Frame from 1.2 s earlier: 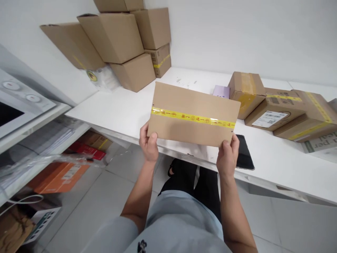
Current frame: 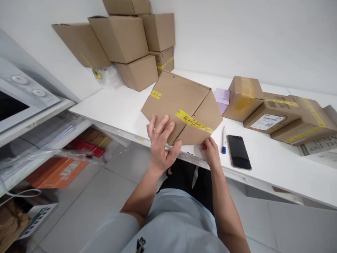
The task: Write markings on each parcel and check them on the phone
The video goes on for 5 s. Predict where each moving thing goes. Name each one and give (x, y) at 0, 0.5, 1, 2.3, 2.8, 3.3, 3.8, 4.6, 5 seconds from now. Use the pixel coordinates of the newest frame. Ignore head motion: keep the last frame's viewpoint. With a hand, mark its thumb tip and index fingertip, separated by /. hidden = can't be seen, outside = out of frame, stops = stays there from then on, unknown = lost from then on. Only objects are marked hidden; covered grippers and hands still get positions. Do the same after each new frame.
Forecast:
large cardboard box with yellow printed tape: (182, 109) (188, 105) (206, 107) (189, 120) (188, 113) (186, 110) stops
white marker with blue cap: (224, 140) (224, 140) (224, 140) (224, 140) (224, 140) (224, 140) (223, 132) (244, 141) (251, 136)
left hand: (180, 142)/(175, 123) (182, 131)/(183, 116) (189, 148)/(194, 136) (171, 132)/(168, 123) (167, 143)/(160, 129) (164, 133)/(157, 119) (193, 138)/(188, 125) (192, 134)/(188, 123) (192, 133)/(192, 129)
right hand: (205, 139)/(203, 140) (199, 144)/(201, 150) (234, 139)/(226, 132) (216, 135)/(206, 131) (211, 143)/(208, 129) (216, 134)/(216, 133) (221, 142)/(221, 137) (239, 141)/(245, 141) (246, 137)/(251, 127)

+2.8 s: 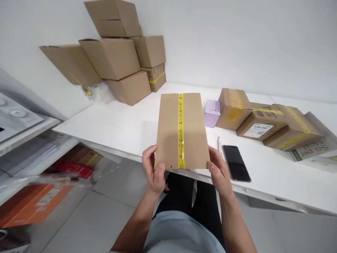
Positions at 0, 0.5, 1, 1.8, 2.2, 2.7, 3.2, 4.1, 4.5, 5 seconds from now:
white marker with blue cap: (220, 145) (220, 145) (218, 144) (239, 158) (244, 157) (209, 141) (203, 141) (201, 137) (202, 137) (206, 139)
left hand: (161, 164)/(154, 149) (157, 154)/(149, 139) (188, 156)/(182, 143) (187, 151)/(182, 141) (187, 150)/(187, 146) stops
right hand: (208, 162)/(203, 145) (211, 148)/(212, 146) (218, 154)/(217, 149) (236, 155)/(242, 154) (242, 154)/(245, 143) (201, 132)/(200, 129) (202, 138)/(197, 141) (195, 137)/(195, 141) (196, 136)/(195, 140) (199, 136)/(197, 139)

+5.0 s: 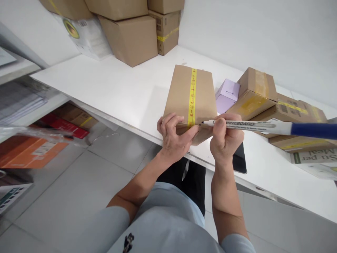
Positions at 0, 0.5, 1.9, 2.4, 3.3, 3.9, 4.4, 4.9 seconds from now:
white marker with blue cap: (269, 127) (244, 120) (224, 123) stops
black smartphone: (240, 159) (240, 159) (240, 156) (206, 159) (201, 166) (203, 155) stops
left hand: (194, 130)/(197, 128) (194, 129)/(198, 128) (201, 161)/(203, 155) (194, 160)/(210, 155) (183, 160)/(209, 166) (183, 145)/(207, 152) (186, 145)/(208, 148) (185, 144)/(206, 145)
right hand: (221, 119)/(213, 123) (225, 123)/(226, 126) (238, 158)/(255, 154) (189, 173)/(221, 153) (215, 175)/(211, 160) (215, 166)/(213, 152) (212, 166)/(215, 154) (211, 166)/(217, 153)

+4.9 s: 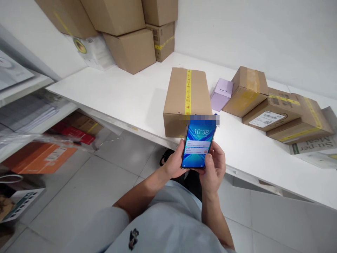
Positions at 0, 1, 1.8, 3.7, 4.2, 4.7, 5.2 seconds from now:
large cardboard box with yellow printed tape: (187, 101) (187, 101) (187, 101) (187, 102) (171, 102) (167, 100) (165, 96)
small lilac box: (222, 94) (222, 94) (222, 94) (222, 94) (222, 94) (222, 94) (196, 82)
black smartphone: (199, 143) (198, 143) (198, 143) (231, 148) stops
cardboard box with wide amber tape: (246, 91) (246, 91) (246, 91) (246, 91) (246, 91) (246, 91) (216, 82)
cardboard box with white shipping label: (272, 110) (272, 110) (272, 110) (272, 110) (272, 110) (272, 110) (239, 98)
narrow cardboard box with yellow tape: (303, 121) (303, 121) (303, 121) (303, 121) (303, 121) (303, 121) (267, 103)
white box with avocado picture: (318, 145) (318, 145) (318, 145) (318, 145) (318, 145) (304, 123) (299, 117)
left hand: (183, 138)/(202, 138) (183, 137)/(203, 138) (184, 137)/(205, 141) (161, 116)/(161, 103) (159, 114)/(145, 97) (151, 108)/(139, 92) (151, 95)/(143, 86)
right hand: (207, 155)/(211, 143) (206, 153)/(208, 143) (205, 155)/(210, 142) (214, 117)/(209, 110) (305, 133)/(323, 133) unknown

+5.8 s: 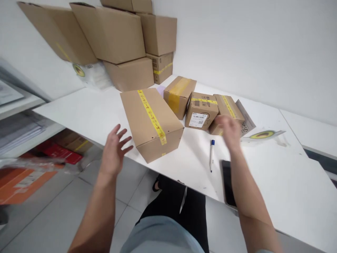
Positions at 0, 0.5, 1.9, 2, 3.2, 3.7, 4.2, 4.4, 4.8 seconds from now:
large cardboard box with yellow printed tape: (152, 123) (219, 101) (286, 137) stops
small lilac box: (161, 91) (161, 91) (157, 99) (158, 98) (198, 164) (200, 162) (199, 160) (195, 153) (197, 155)
white marker with blue cap: (212, 155) (212, 155) (212, 155) (212, 155) (234, 178) (229, 183) (227, 176) (222, 177) (223, 181)
left hand: (117, 132)/(119, 124) (230, 217)/(222, 163) (165, 106)/(156, 95) (164, 105)/(156, 96) (195, 182)/(188, 161) (190, 177)/(185, 158) (191, 169)/(184, 146) (185, 170)/(181, 149) (180, 160)/(183, 151)
right hand: (227, 117)/(221, 119) (306, 174)/(267, 136) unknown

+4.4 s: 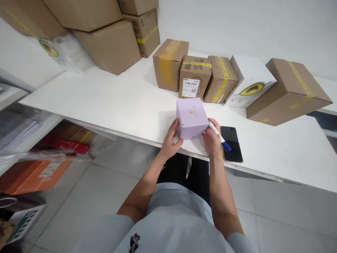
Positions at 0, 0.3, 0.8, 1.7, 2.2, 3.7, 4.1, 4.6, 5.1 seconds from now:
small lilac box: (192, 118) (193, 118) (196, 126) (192, 128) (193, 137) (196, 125) stops
white marker with blue cap: (219, 136) (220, 138) (222, 149) (219, 151) (220, 147) (228, 147) (245, 144) (262, 149) (255, 133)
left hand: (184, 138)/(178, 119) (177, 126)/(180, 120) (187, 145)/(178, 124) (184, 141)/(179, 128) (182, 156)/(178, 140) (178, 135)/(174, 116) (194, 138)/(188, 119) (196, 139)/(188, 120) (193, 138)/(187, 117)
right hand: (207, 128)/(208, 120) (214, 126)/(208, 120) (205, 143)/(213, 130) (217, 143)/(210, 134) (219, 139)/(213, 131) (227, 138)/(222, 134) (239, 136)/(235, 133) (222, 130)/(218, 124) (204, 127)/(201, 129)

